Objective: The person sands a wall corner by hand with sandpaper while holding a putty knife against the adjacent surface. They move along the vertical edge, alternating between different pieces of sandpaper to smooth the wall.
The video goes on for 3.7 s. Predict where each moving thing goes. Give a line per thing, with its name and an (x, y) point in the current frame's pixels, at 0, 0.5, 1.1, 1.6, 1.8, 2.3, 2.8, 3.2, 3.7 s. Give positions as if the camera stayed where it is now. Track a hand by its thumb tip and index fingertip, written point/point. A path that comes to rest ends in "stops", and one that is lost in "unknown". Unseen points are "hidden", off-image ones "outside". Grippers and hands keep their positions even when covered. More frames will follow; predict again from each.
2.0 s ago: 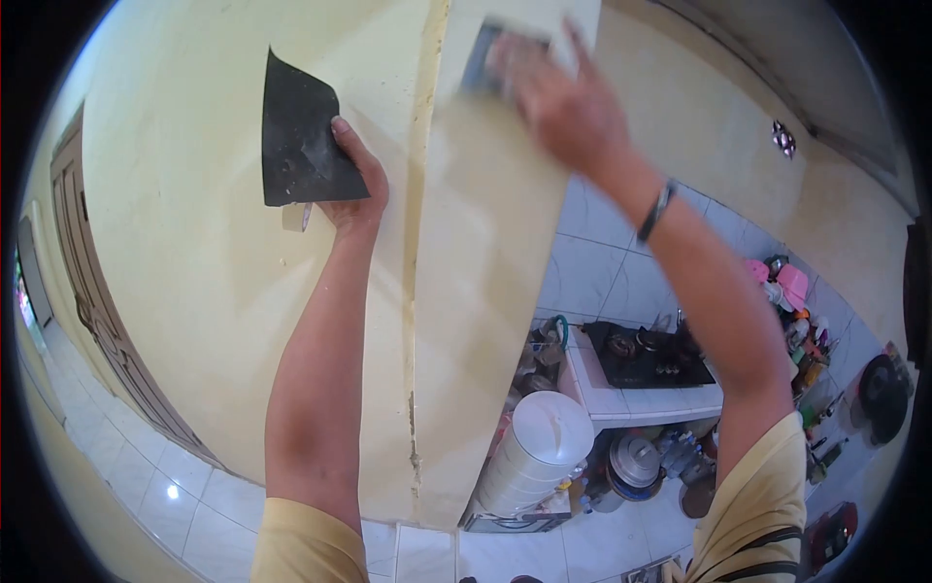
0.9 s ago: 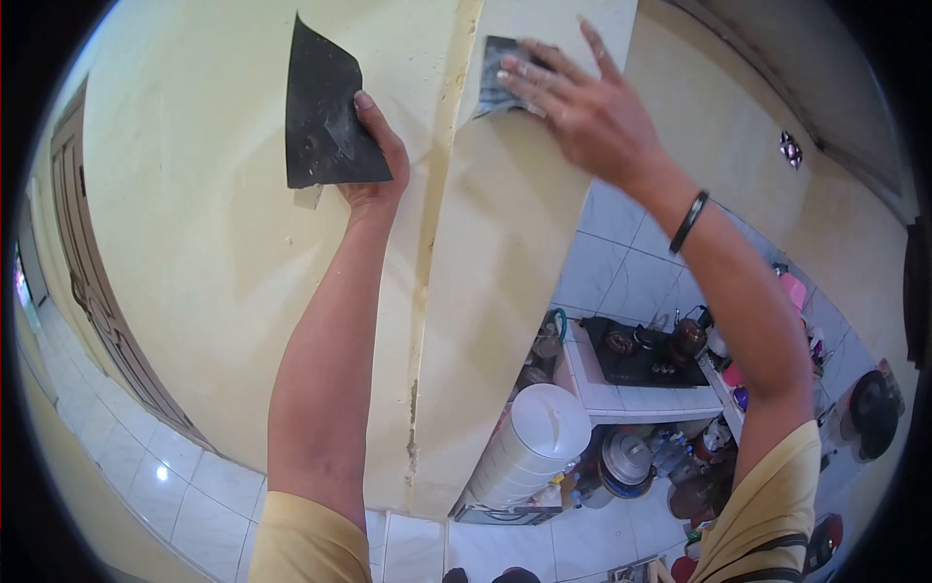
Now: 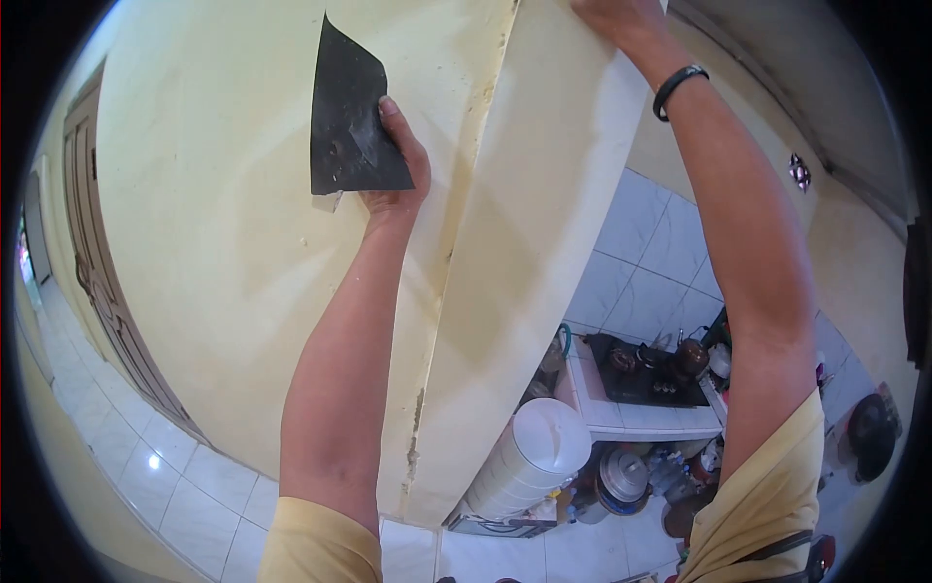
small dusty gray sandpaper piece: hidden hidden hidden hidden (497, 32) (531, 1) (515, 110) (499, 206) (503, 348)
right hand: outside outside outside outside (525, 67)/(496, 44) (539, 24)/outside outside (539, 211)/(509, 186) (529, 346)/(505, 324)

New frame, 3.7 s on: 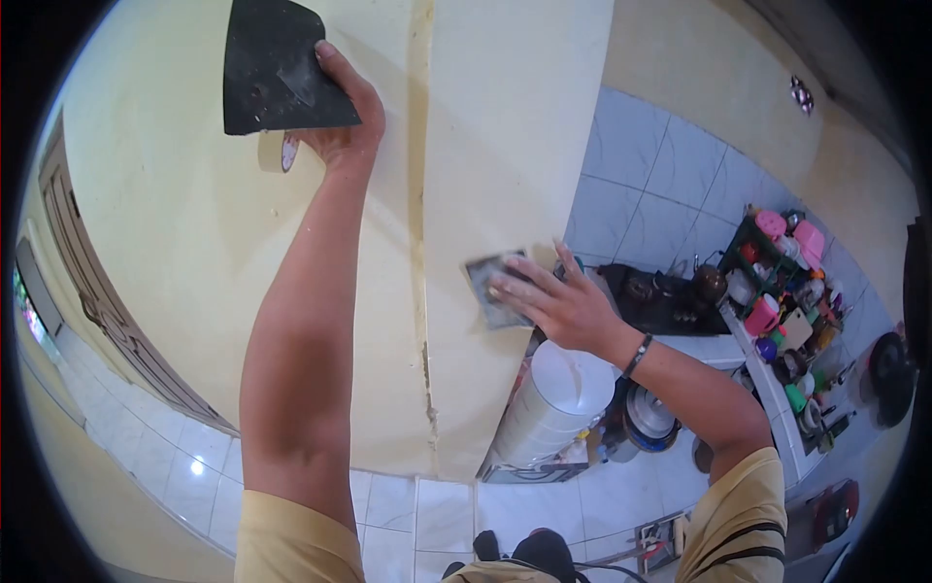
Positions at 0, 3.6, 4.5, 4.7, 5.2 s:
small dusty gray sandpaper piece: (499, 289) hidden (513, 340) (495, 411) (490, 406)

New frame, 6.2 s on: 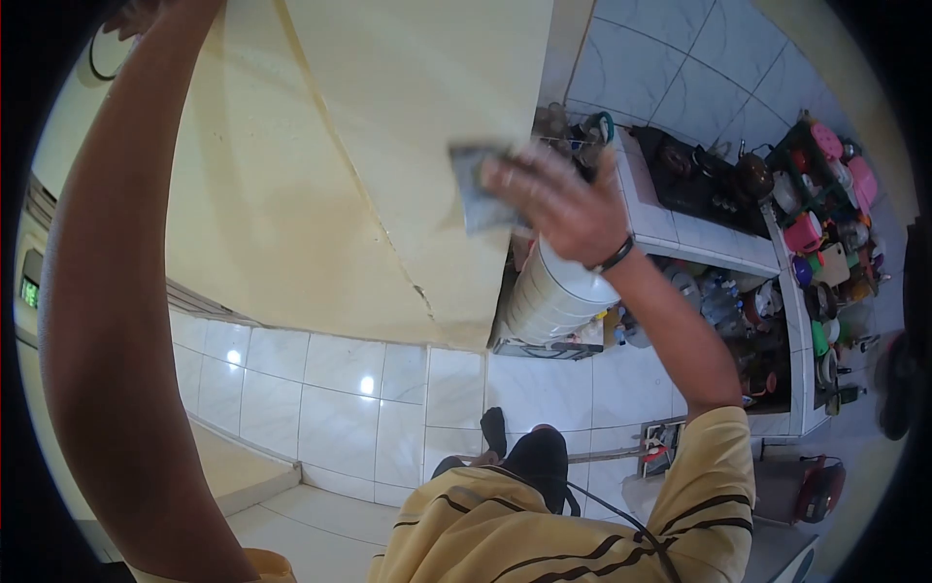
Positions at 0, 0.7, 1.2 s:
small dusty gray sandpaper piece: (488, 187) outside hidden
right hand: (519, 208)/(491, 183) outside unknown

